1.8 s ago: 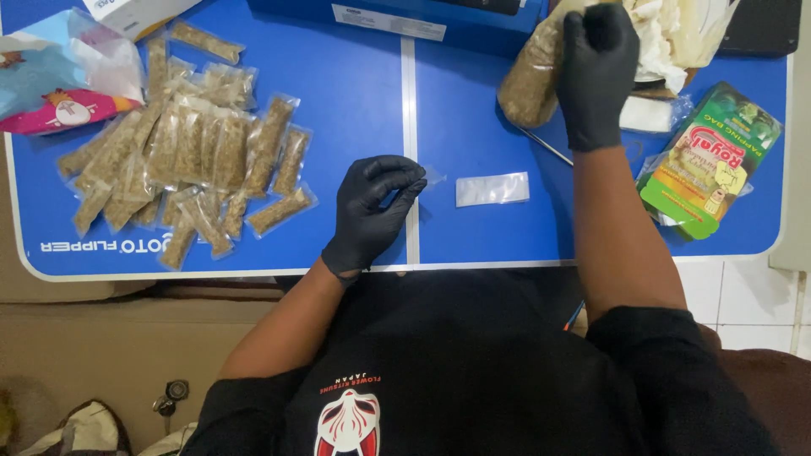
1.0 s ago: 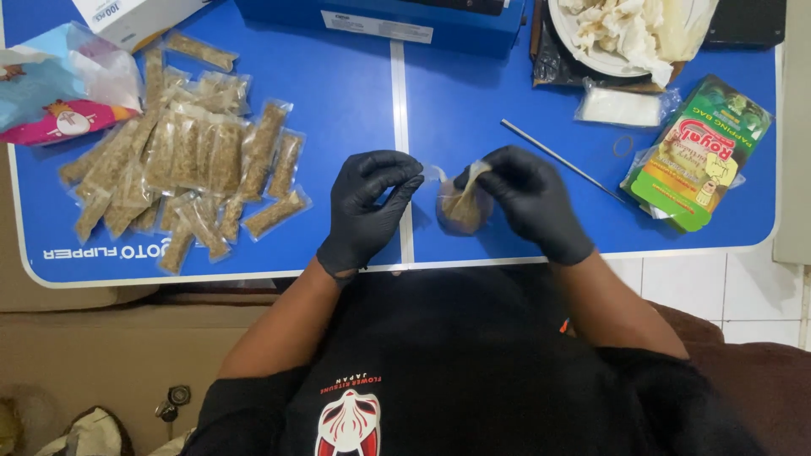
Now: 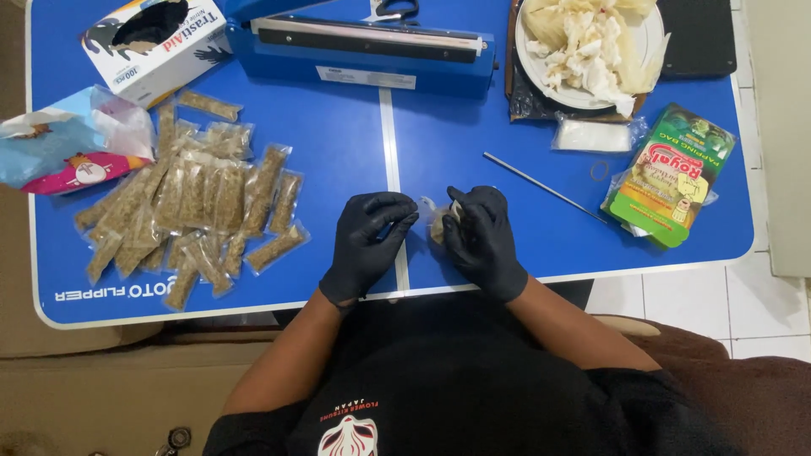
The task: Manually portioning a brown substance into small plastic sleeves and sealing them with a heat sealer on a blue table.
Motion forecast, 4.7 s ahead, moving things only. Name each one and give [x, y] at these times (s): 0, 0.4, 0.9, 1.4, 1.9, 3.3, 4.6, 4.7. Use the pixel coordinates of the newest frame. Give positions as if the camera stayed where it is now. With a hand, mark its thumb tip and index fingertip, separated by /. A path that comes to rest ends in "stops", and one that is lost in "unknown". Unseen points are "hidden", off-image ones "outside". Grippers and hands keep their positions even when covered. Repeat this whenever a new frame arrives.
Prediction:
small clear plastic sleeve for paste: [426, 205] [421, 203] [424, 207] [424, 206] [423, 204] [415, 218] [420, 210] [421, 209]
right hand: [445, 216]/[450, 188] [445, 215]/[442, 198] [456, 202]/[437, 193] [457, 209]/[450, 182] [448, 218]/[449, 195] [439, 223]/[416, 203] [429, 234]/[433, 221] [438, 230]/[434, 224]

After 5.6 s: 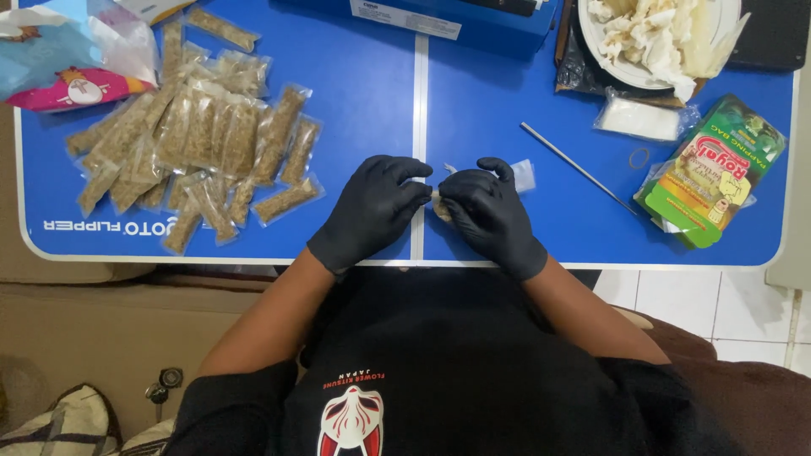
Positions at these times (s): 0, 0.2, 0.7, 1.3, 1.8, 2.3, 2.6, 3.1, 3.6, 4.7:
piping bag of brown paste: [442, 206] [436, 209] [433, 208] [438, 207] [428, 205] [427, 205] [426, 202] [423, 201] [423, 199] [432, 202]
small clear plastic sleeve for paste: [435, 187] [429, 193] [415, 207] [400, 215] [387, 214] [387, 215] [387, 213] [387, 211] [387, 207] [381, 208]
left hand: [426, 197]/[429, 192] [424, 197]/[427, 189] [415, 192]/[428, 192] [417, 202]/[421, 201] [406, 201]/[406, 206] [406, 199]/[406, 210] [407, 196]/[403, 208] [404, 197]/[408, 204] [408, 192]/[410, 199] [405, 198]/[404, 207]
right hand: [444, 196]/[440, 193] [439, 200]/[434, 195] [432, 200]/[428, 192] [420, 239]/[416, 177] [426, 220]/[415, 195] [421, 218]/[418, 197] [425, 217]/[424, 194] [427, 213]/[421, 193] [415, 217]/[414, 190] [419, 205]/[421, 185]

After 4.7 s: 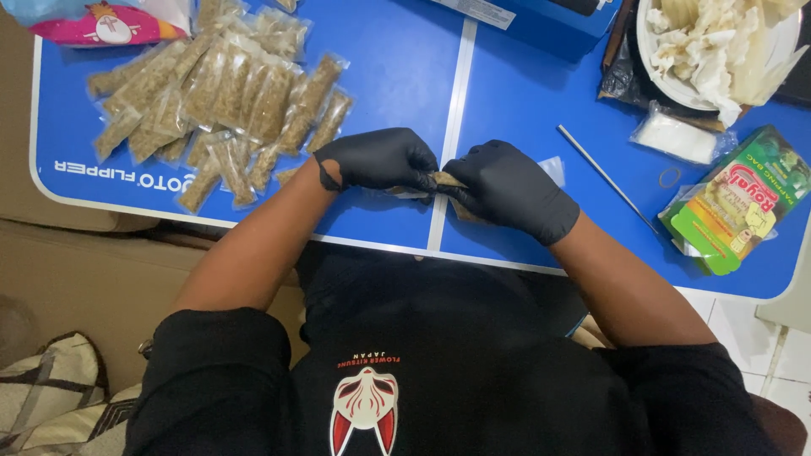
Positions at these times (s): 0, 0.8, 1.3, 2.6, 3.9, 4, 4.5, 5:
piping bag of brown paste: [459, 194] [462, 195] [473, 201] [607, 141] [642, 101] stops
small clear plastic sleeve for paste: [408, 193] [408, 192] hidden [451, 115] [520, 124] [506, 130] [524, 129] [519, 126]
left hand: [434, 185]/[431, 195] [443, 185]/[436, 195] [451, 180]/[449, 189] [462, 89]/[476, 86] [520, 136]/[529, 96] [501, 139]/[515, 114] [512, 132]/[531, 115] [506, 133]/[530, 113]
right hand: [445, 194]/[450, 174] [443, 187]/[448, 177] [458, 190]/[460, 176] [658, 113]/[645, 114] [521, 136]/[526, 136] [509, 138]/[515, 135] [528, 135]/[534, 133] [525, 132]/[526, 133]

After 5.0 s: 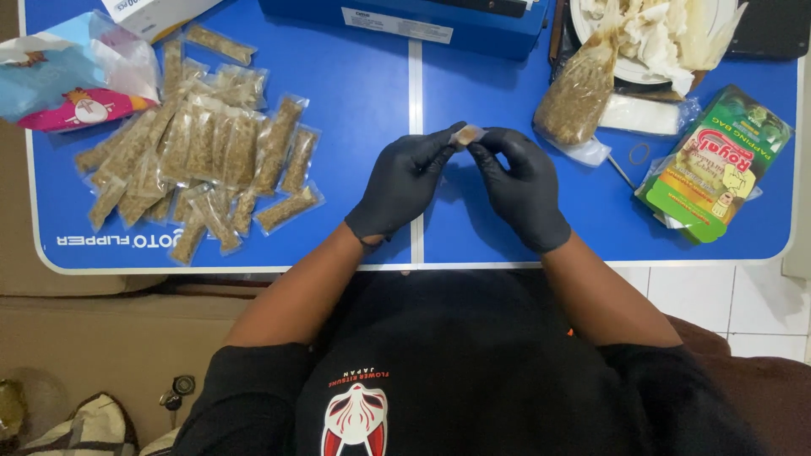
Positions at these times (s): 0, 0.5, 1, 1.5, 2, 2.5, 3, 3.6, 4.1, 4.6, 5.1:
small clear plastic sleeve for paste: [466, 136] [459, 150] [455, 134] [475, 146] [460, 150] [444, 155] [474, 150] [455, 147] [458, 154] [454, 145] [450, 154]
left hand: [453, 144]/[471, 123] [443, 160]/[462, 139] [437, 156]/[449, 129] [454, 155]/[468, 129] [447, 155]/[463, 137] [446, 172]/[453, 146] [456, 154]/[475, 126] [455, 151]/[467, 130] [448, 157]/[466, 133] [449, 148]/[463, 139] [441, 167]/[453, 146]
right hand: [475, 139]/[477, 140] [462, 157]/[466, 155] [448, 154]/[458, 146] [469, 145]/[475, 147] [464, 155]/[467, 156] [453, 167]/[455, 156] [475, 151]/[477, 147] [470, 147]/[470, 145] [472, 151]/[474, 148] [466, 142]/[469, 142] [454, 154]/[459, 154]

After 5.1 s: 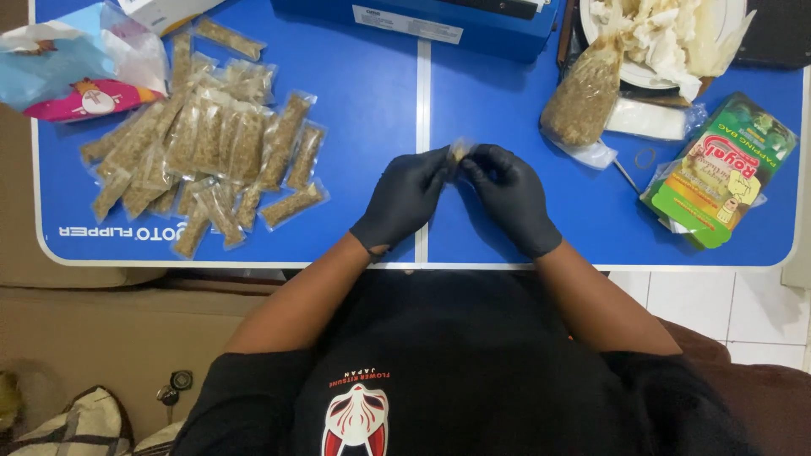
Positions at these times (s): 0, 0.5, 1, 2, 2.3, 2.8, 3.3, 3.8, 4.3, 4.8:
small clear plastic sleeve for paste: [457, 153] [485, 149] [461, 154] [471, 173] [468, 184] [472, 169] [476, 155] [471, 159] [466, 155] [460, 150]
left hand: [449, 166]/[461, 146] [457, 151]/[479, 131] [465, 162]/[471, 140] [485, 188]/[488, 184] [485, 198]/[488, 194] [480, 186]/[484, 181] [464, 161]/[480, 142] [454, 161]/[465, 144] [459, 161]/[467, 135] [474, 172]/[475, 155]
right hand: [461, 154]/[466, 154] [492, 146]/[490, 137] [473, 156]/[471, 155] [481, 146]/[476, 140] [478, 160]/[471, 143] [494, 143]/[484, 134] [476, 160]/[479, 161] [469, 157]/[471, 156] [476, 160]/[474, 158] [499, 139]/[502, 132]

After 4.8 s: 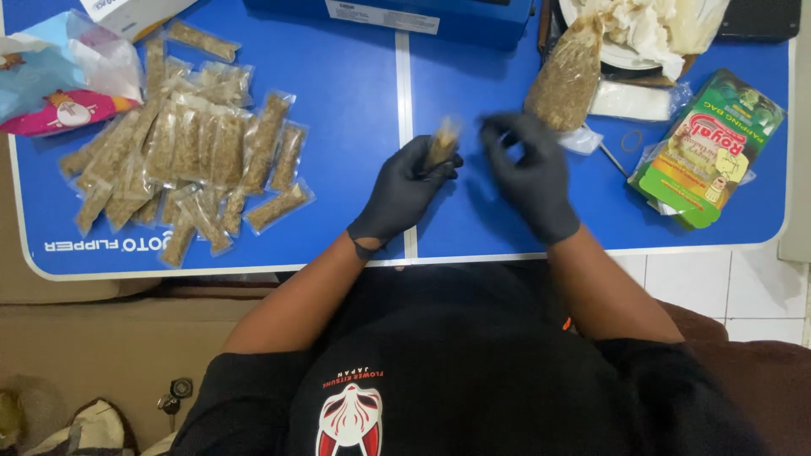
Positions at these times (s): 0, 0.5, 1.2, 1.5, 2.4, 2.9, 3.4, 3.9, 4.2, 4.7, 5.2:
piping bag of brown paste: [565, 80] [559, 85] [494, 148] [490, 146] [481, 153] [478, 166] [475, 170] [469, 169] stops
small clear plastic sleeve for paste: [442, 143] [430, 149] [445, 137] [460, 121] [422, 134] [412, 144] [424, 155] [424, 152] [424, 153] [425, 150] [430, 157]
left hand: [457, 165]/[458, 147] [439, 170]/[442, 152] [460, 148]/[457, 133] [473, 134]/[473, 119] [437, 151]/[427, 135] [420, 158]/[413, 145] [422, 164]/[419, 149] [427, 160]/[421, 151] [425, 161]/[421, 150] [430, 160]/[423, 149] [442, 163]/[442, 152]
right hand: [479, 130]/[482, 123] [585, 28]/[582, 40] [516, 117]/[519, 115] [505, 109]/[503, 98] [463, 124]/[459, 109] [473, 153]/[461, 132] [471, 163]/[458, 149] [450, 155]/[452, 139] [457, 162]/[455, 150] [449, 152]/[452, 141] [457, 156]/[456, 150]

